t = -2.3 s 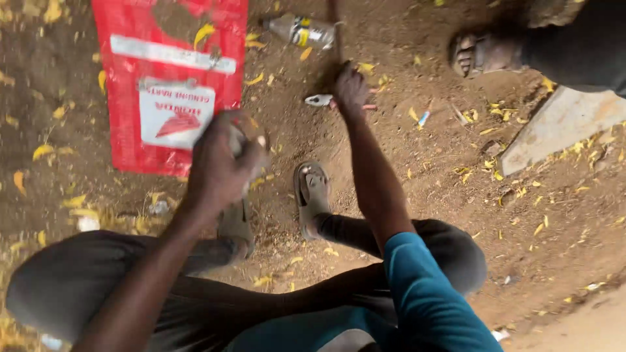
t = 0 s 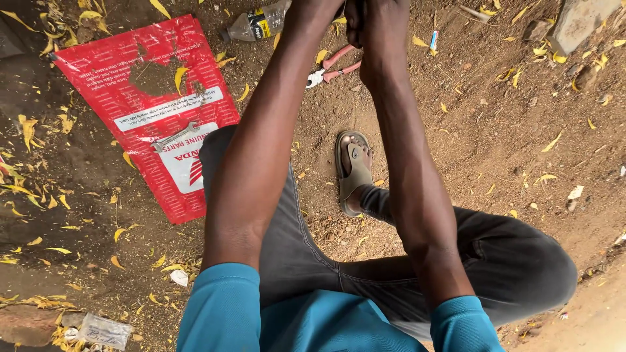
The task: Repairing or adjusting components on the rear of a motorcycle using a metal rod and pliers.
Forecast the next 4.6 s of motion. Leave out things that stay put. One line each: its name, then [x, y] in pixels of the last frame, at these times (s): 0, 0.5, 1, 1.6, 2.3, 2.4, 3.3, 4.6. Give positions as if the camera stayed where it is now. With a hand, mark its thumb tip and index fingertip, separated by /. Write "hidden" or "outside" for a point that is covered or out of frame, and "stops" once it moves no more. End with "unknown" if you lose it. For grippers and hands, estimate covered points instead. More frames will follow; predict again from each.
long metal axle rod: hidden hidden hidden hidden hidden hidden [345, 228] [268, 26]
right hand: outside/[356, 17] outside/[364, 2] outside outside outside outside [340, 6]/outside outside

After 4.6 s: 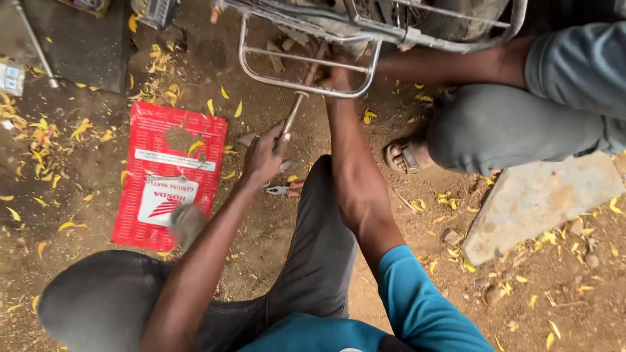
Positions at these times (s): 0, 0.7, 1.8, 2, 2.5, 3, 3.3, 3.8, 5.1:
long metal axle rod: [299, 98] [307, 105] [300, 106] [300, 114] [313, 115] stops
short grey metal tool: hidden [287, 168] [290, 171] [294, 179] [301, 181] [296, 179] [297, 178] [299, 184] [296, 175]
left hand: [287, 133]/[287, 114] [288, 148]/[285, 129] [285, 150]/[284, 134] [286, 155]/[287, 144] [292, 164]/[294, 152] [287, 162]/[288, 149] [288, 162]/[289, 149] [291, 165]/[294, 153] [288, 160]/[288, 147]
right hand: [334, 40]/[319, 39] [339, 53]/[327, 49] [325, 55]/[312, 52] [326, 61]/[316, 57] [344, 46]/[329, 51] [346, 60]/[336, 58] [343, 63]/[332, 58] [343, 60]/[333, 60] [340, 55]/[331, 55]

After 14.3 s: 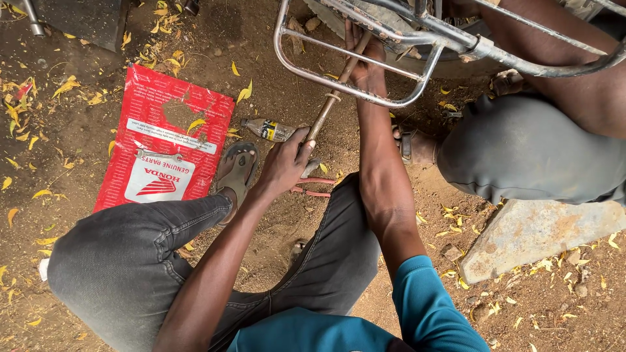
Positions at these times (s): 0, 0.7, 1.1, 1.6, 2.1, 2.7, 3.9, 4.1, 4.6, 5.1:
left hand: [312, 144]/[310, 131] [311, 145]/[310, 132] [310, 145]/[309, 133] [313, 143]/[315, 133] [308, 145]/[309, 132] [306, 142]/[307, 131] [313, 151]/[310, 140] [312, 149]/[310, 138] [307, 144]/[306, 144] [312, 141]/[309, 135]
right hand: [372, 28]/[359, 22] [369, 27]/[357, 20] [368, 27]/[354, 21] [376, 32]/[361, 25] [366, 39]/[355, 31] [362, 34]/[353, 27] [368, 34]/[357, 37] [366, 31]/[356, 29] [373, 34]/[355, 22] [384, 25]/[351, 12]

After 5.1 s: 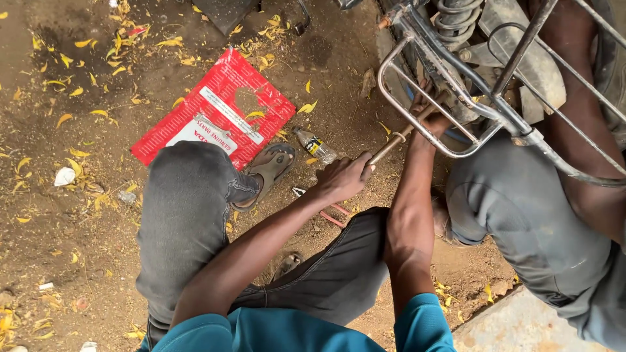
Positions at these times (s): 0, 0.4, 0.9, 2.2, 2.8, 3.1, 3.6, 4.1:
right hand: [462, 105]/[441, 82] [465, 103]/[439, 81] [459, 104]/[447, 83] [465, 103]/[447, 83] [445, 105]/[440, 88] [443, 102]/[430, 87] [438, 99]/[425, 90] [447, 92]/[440, 77]

